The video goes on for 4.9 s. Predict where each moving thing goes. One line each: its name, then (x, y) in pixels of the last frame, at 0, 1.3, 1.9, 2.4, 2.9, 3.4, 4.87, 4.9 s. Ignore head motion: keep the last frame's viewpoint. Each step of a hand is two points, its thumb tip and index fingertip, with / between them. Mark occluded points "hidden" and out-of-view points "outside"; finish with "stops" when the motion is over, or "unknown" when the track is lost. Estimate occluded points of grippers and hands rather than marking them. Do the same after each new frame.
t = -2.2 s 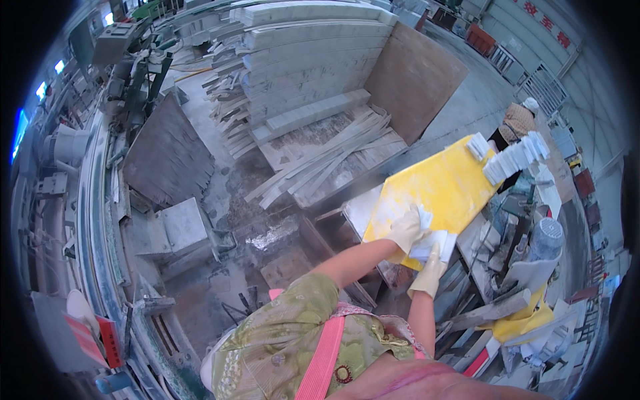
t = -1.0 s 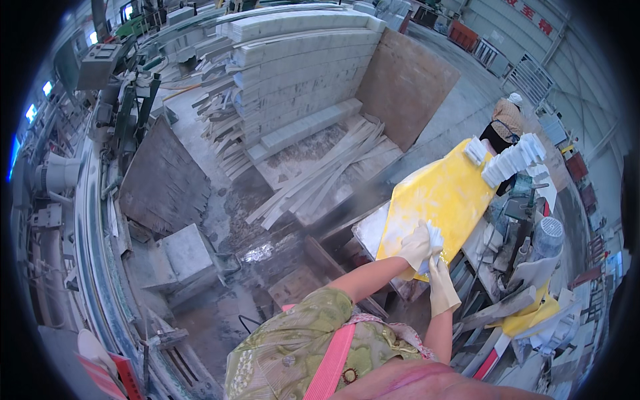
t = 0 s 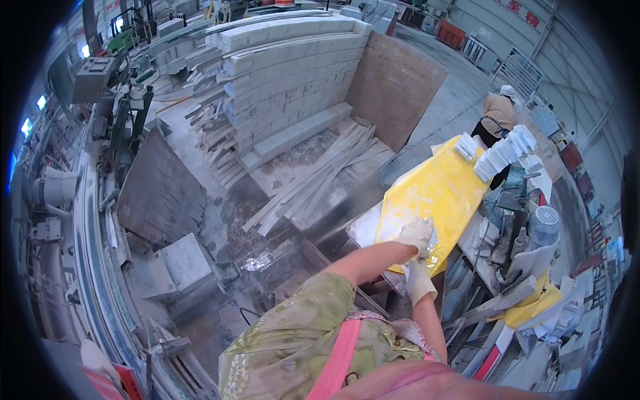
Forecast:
stack of white marble tiles: (430, 238) (406, 236) (409, 234) (415, 236) (419, 235) (423, 237) (406, 223) (407, 223)
left hand: (422, 254)/(427, 223) (407, 243)/(378, 226) (410, 242)/(401, 202) (400, 235)/(395, 230) (407, 242)/(404, 231) (410, 254)/(411, 243) (409, 236)/(405, 233) (409, 235)/(407, 234)
right hand: (407, 254)/(408, 248) (421, 227)/(412, 223) (415, 230)/(414, 222) (419, 223)/(411, 217) (424, 222)/(415, 219) (416, 267)/(428, 261) (413, 276)/(425, 269) (413, 278)/(426, 270)

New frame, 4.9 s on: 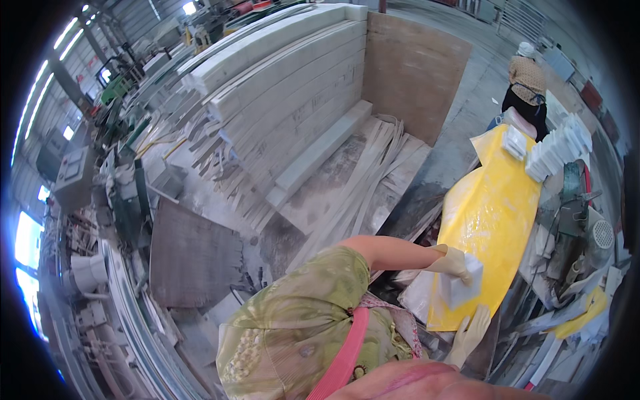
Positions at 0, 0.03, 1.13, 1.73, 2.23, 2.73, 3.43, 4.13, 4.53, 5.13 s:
stack of white marble tiles: (463, 279) (463, 279) (486, 135) (521, 137) (524, 137) stops
left hand: (466, 286)/(461, 275) (466, 285)/(462, 275) (483, 126)/(484, 135) (526, 124)/(524, 129) (521, 128)/(515, 133) (494, 120)/(488, 129) (394, 241)/(396, 243) (456, 343)/(471, 334) (473, 314)/(485, 299) (458, 295)/(457, 293)
right hand: (469, 317)/(482, 306) (469, 318)/(482, 307) (476, 225)/(490, 220) (475, 226)/(488, 221) (477, 224)/(490, 220) (477, 225)/(490, 220) (482, 221)/(493, 216) outside outside (510, 390)/(512, 385)

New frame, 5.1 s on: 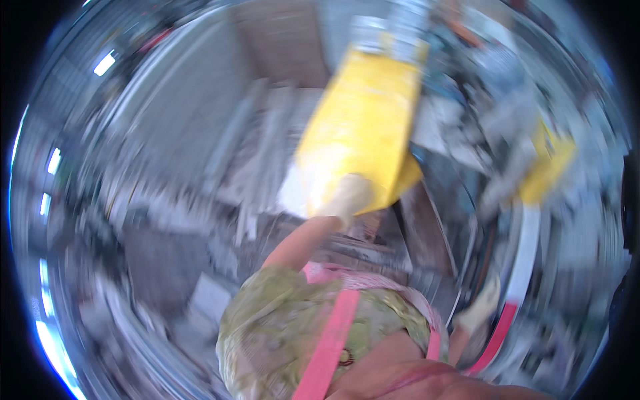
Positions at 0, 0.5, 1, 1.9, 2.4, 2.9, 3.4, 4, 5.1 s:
left hand: (360, 193)/(359, 192) (364, 199)/(366, 194) (375, 194)/(372, 194) (379, 189)/(377, 189) stops
right hand: (492, 284)/(495, 278) (503, 286)/(515, 285) (507, 284)/(519, 282) (503, 291)/(510, 286) (503, 291)/(511, 287) (497, 296)/(508, 292) (495, 291)/(508, 287) (493, 290)/(509, 287) (489, 290)/(509, 286)

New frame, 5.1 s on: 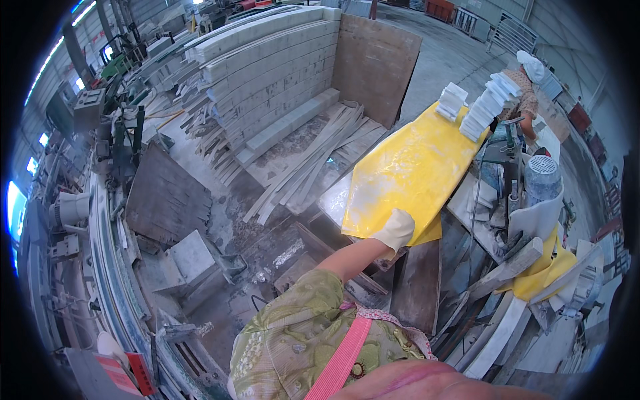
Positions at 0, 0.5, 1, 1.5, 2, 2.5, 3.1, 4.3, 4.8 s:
left hand: (404, 232)/(402, 229) (406, 230)/(403, 226) (407, 233)/(407, 229) (399, 238)/(401, 233) (384, 237)/(392, 234) (385, 238)/(389, 234) (390, 236)/(394, 233) (403, 221)/(390, 229) (397, 226)/(395, 219)
right hand: (454, 358)/(474, 361) (457, 355)/(477, 356) (462, 348)/(484, 349) (458, 353)/(480, 354) (445, 382)/(469, 384) (440, 389)/(463, 391) (459, 379)/(479, 373) (384, 231)/(393, 220) (461, 283)/(467, 272)

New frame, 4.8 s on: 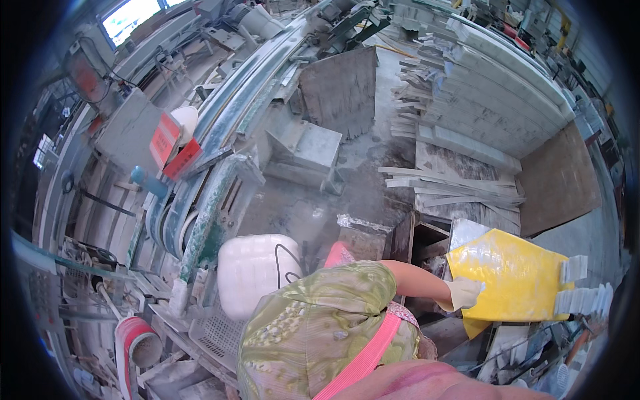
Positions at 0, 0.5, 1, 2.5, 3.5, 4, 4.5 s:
stack of white marble tiles: (478, 287) (472, 286) (466, 285) (466, 274) (471, 286) (470, 283) (466, 276)
white marble tiles: hidden hidden hidden outside (468, 302) hidden hidden
left hand: (471, 295)/(474, 290) (462, 304)/(466, 299) (481, 291)/(476, 278) (477, 275)/(473, 265) (483, 279)/(481, 260) (478, 294)/(487, 267) (476, 282)/(486, 254)
right hand: (439, 380)/(450, 380) outside outside outside (454, 311)/(469, 305) outside outside

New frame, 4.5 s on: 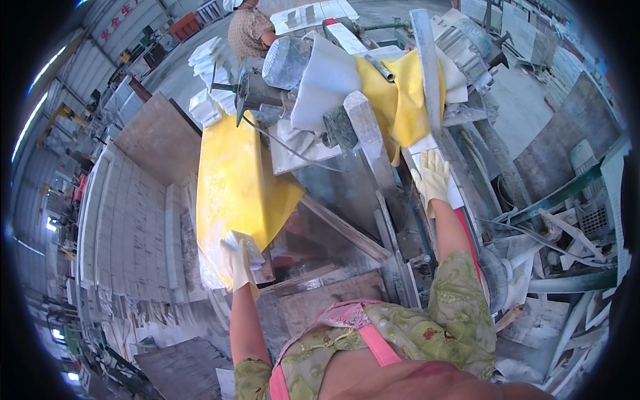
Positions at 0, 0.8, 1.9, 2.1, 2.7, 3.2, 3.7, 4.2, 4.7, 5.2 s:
stack of white marble tiles: (244, 250) (246, 242) (244, 244) (244, 245) (241, 248) (231, 248) (232, 247) (228, 251) (228, 246) (232, 247)
white marble tiles: (440, 180) (455, 213) (446, 206) (445, 206) (273, 226) (220, 259) hidden hidden hidden hidden
white square marble tile: hidden hidden hidden hidden hidden hidden (427, 157) (426, 155) (441, 192) (448, 214)
left hand: (242, 240)/(219, 240) (250, 233)/(234, 235) (247, 236)/(227, 238) (247, 237)/(227, 238) (237, 242)/(227, 243) (233, 233)/(224, 234) (234, 243)/(215, 238) (228, 246)/(212, 244) (228, 242)/(217, 238) (231, 241)/(219, 235)
right hand: (414, 172)/(425, 152) (462, 247)/(456, 209) (449, 219)/(446, 188) (446, 212)/(442, 185) (296, 212)/(295, 211) (226, 260)/(232, 235) (359, 191)/(359, 189) (413, 150)/(436, 141) (428, 185)/(447, 169) (455, 232)/(449, 206)

